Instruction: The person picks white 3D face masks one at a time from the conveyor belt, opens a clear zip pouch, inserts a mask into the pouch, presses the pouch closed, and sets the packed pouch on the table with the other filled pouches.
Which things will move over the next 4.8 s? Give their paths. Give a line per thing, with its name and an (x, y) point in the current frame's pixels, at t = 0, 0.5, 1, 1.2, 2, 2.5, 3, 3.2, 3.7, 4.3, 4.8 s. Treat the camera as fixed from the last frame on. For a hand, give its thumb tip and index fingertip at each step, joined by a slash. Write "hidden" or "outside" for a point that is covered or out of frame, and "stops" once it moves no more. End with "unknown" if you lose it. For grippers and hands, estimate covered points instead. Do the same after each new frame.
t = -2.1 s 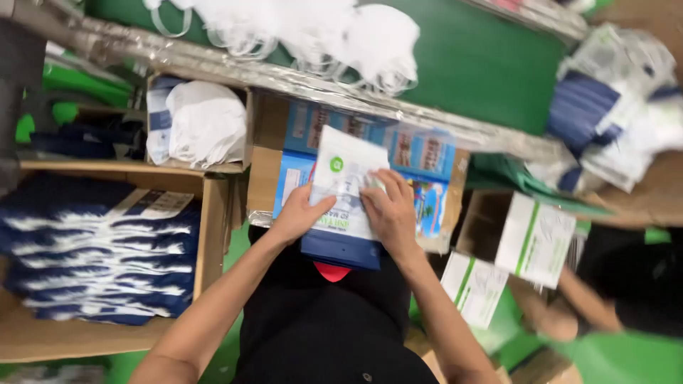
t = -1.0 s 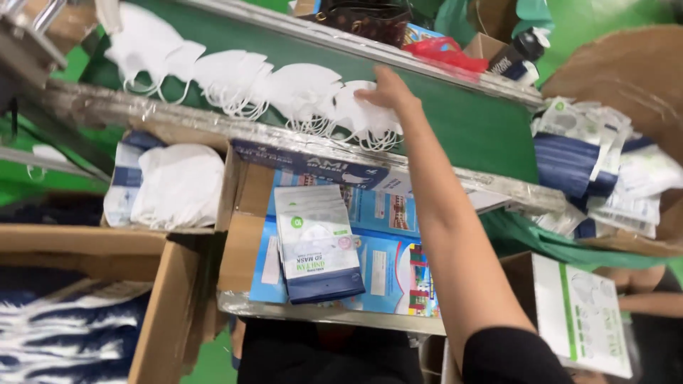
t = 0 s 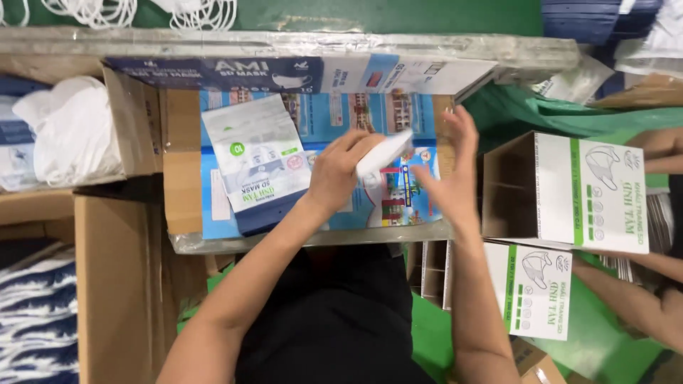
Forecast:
bunch of white masks: (384, 155) (361, 150) (382, 151) (369, 144) (384, 163) (319, 182) (271, 206) (299, 197) (315, 191) hidden hidden
zip pouch with navy top: hidden hidden hidden hidden hidden (255, 169) (261, 162) (283, 137) (277, 145) (319, 208) (337, 223)
left hand: (365, 154)/(374, 125) (354, 170)/(343, 141) (350, 155)/(357, 150) (332, 148)/(349, 144) (368, 169)/(376, 145) (274, 203)/(275, 194) (273, 180)/(268, 177) (302, 198)/(294, 194) (311, 208)/(307, 188) (319, 214)/(316, 202) (326, 199)/(327, 188)
right hand: (408, 160)/(432, 108) (381, 171)/(397, 109) (391, 162)/(395, 140) (423, 141)/(432, 134) (393, 170)/(391, 155) (369, 165)/(374, 146) (319, 182)/(329, 168) (339, 177)/(353, 156) (330, 184)/(326, 175) (358, 217)/(346, 207) (359, 194)/(370, 166)

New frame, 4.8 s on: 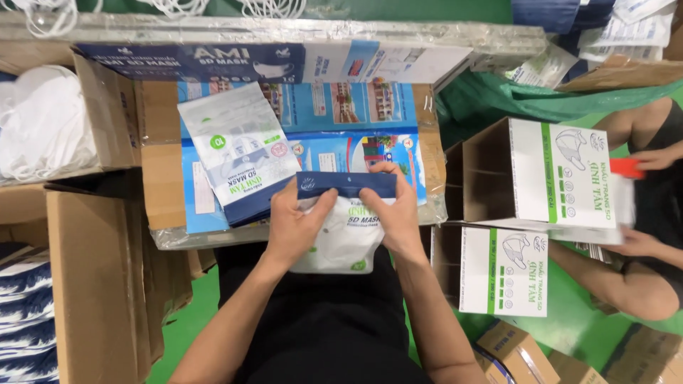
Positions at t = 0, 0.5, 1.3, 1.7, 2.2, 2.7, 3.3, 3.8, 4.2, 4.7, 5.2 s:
bunch of white masks: (272, 6) (272, 6) (321, 144) (325, 162) (334, 181) (264, 177) (266, 199) (292, 172) hidden hidden hidden
zip pouch with navy top: (341, 222) (389, 155) (389, 155) (389, 155) (389, 155) (389, 155) (389, 155) (389, 155) (389, 155) (389, 155) hidden
zip pouch with navy top: hidden hidden hidden hidden (214, 168) (200, 152) (194, 178) (288, 171) (312, 206) (349, 194) (359, 173)
left hand: (334, 195)/(334, 185) (281, 207)/(286, 176) (303, 153)/(305, 124) (323, 175)/(303, 124) (256, 202)/(255, 190) (229, 192)/(226, 184) (227, 204)/(222, 191) (295, 229)/(293, 205) (270, 188)/(269, 183) (318, 180)/(321, 181) (344, 180)/(318, 139)
right hand: (364, 192)/(374, 165) outside (336, 147)/(347, 82) (324, 195)/(338, 129) (335, 186)/(333, 173) (255, 175)/(264, 163) (256, 195)/(266, 178) (309, 200)/(310, 196) (343, 207)/(337, 194) (381, 176)/(376, 166) (369, 153)/(379, 137)

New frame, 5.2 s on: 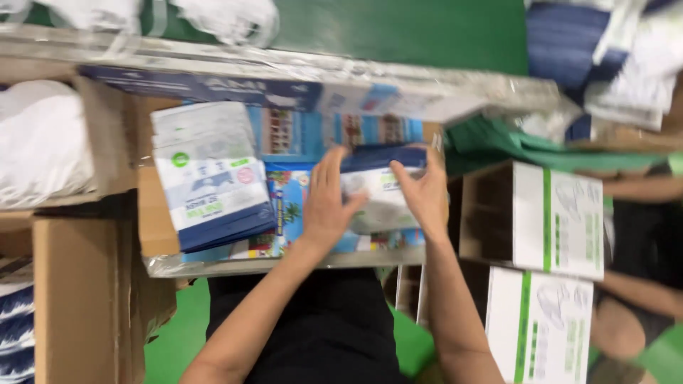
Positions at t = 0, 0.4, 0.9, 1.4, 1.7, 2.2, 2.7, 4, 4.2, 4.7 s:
bunch of white masks: (226, 16) (226, 16) (292, 147) (318, 224) (316, 245) (261, 201) (343, 196) hidden hidden hidden
zip pouch with navy top: (382, 189) (393, 170) stops
zip pouch with navy top: hidden hidden hidden hidden hidden (202, 184) (281, 146) (327, 239) (352, 229) (374, 214)
left hand: (364, 194)/(341, 151) (269, 228)/(270, 183) (304, 180)/(289, 130) (305, 215)/(297, 171) (287, 233)/(287, 221) (245, 210)/(245, 204) (262, 224)/(242, 217) (300, 204)/(301, 198) (309, 199)/(312, 187) (354, 207)/(343, 196)
right hand: (392, 167)/(403, 150) outside (311, 176)/(307, 111) (318, 235)/(321, 180) (310, 234)/(305, 211) (266, 196)/(273, 177) (322, 189)/(328, 164) (379, 197)/(373, 185) (403, 192)/(382, 185) (406, 190)/(409, 173)

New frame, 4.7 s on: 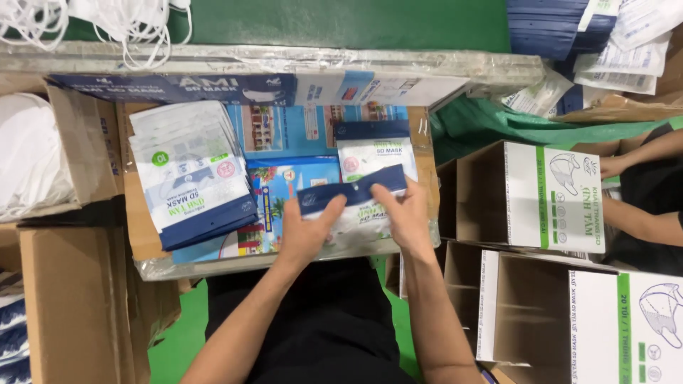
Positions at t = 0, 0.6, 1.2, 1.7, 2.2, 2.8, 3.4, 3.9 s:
bunch of white masks: (133, 19) (133, 19) (179, 15) (273, 203) (274, 197) (273, 234) (209, 202) (325, 176)
zip pouch with navy top: (354, 205) (354, 162) stops
zip pouch with navy top: hidden hidden hidden hidden hidden hidden (186, 181) (245, 126)
left hand: (334, 199)/(324, 189) (337, 206)/(323, 157) (241, 141)/(143, 69) (281, 212)/(245, 155) (283, 200)/(257, 164) (260, 232)/(263, 218) (217, 210)/(212, 193) (260, 206)/(246, 199)
right hand: (386, 181)/(388, 163) outside (215, 72)/(234, 44) (293, 203)/(297, 142) (296, 207)/(297, 149) (287, 224)/(280, 201) (228, 194)/(241, 177) (287, 171)/(300, 153)

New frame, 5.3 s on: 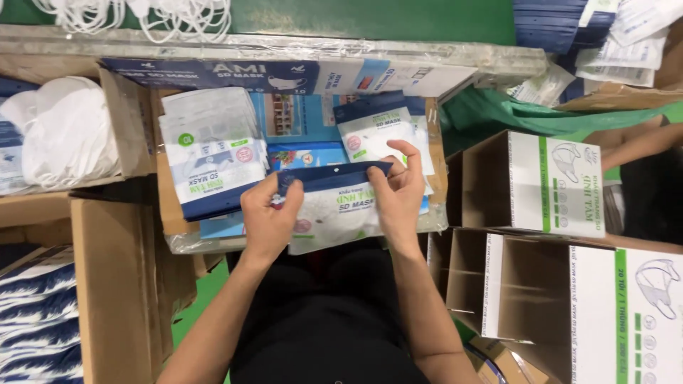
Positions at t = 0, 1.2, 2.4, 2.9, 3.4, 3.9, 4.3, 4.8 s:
bunch of white masks: (181, 15) outside (263, 211) (211, 201) (279, 184) (399, 188) hidden hidden
zip pouch with navy top: (334, 208) (361, 140) stops
zip pouch with navy top: hidden hidden (188, 186) (182, 164) (226, 167) (310, 122) (462, 228) (358, 176)
left hand: (298, 182)/(298, 180) (248, 126)/(178, 69) (224, 212)/(220, 203) (235, 201)/(231, 195) (274, 201)/(267, 198) (319, 150)/(315, 139) (296, 179)/(309, 173) (300, 148)/(303, 167)
right hand: (370, 172)/(387, 145) (209, 20)/outside (302, 192)/(302, 179) (252, 182)/(253, 168) (284, 177)/(290, 167) (343, 176)/(339, 166) (441, 251)/(442, 255) outside

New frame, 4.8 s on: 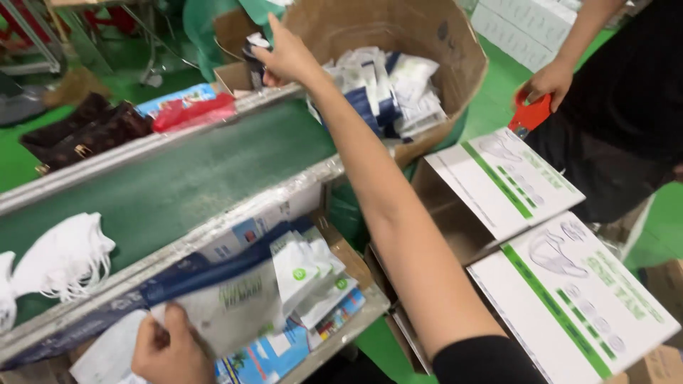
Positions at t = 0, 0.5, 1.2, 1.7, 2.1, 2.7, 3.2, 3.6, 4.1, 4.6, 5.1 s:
bunch of white masks: (64, 256) (64, 256) (64, 256) (93, 249) (181, 323) (223, 350) (187, 374) (194, 364) (184, 373) hidden hidden
zip pouch with navy top: (224, 299) (245, 326) (271, 272) stops
zip pouch with navy top: hidden hidden hidden hidden hidden hidden outside (121, 381) outside (155, 380) (230, 365)
left hand: (175, 305)/(187, 317) (200, 327)/(205, 331) (293, 289)/(253, 267) (160, 339)/(125, 330) (169, 346)/(142, 323) (213, 367)/(186, 348) outside outside outside outside (182, 371)/(181, 373)
right hand: (256, 48)/(272, 11) (264, 273)/(258, 270) (232, 226)/(232, 203) (97, 244)/(92, 216) (193, 333)/(165, 293) (233, 354)/(220, 340) (187, 373)/(189, 352) (187, 365)/(186, 353) (185, 370)/(190, 351) (214, 372)/(215, 372) (234, 319)/(224, 290)

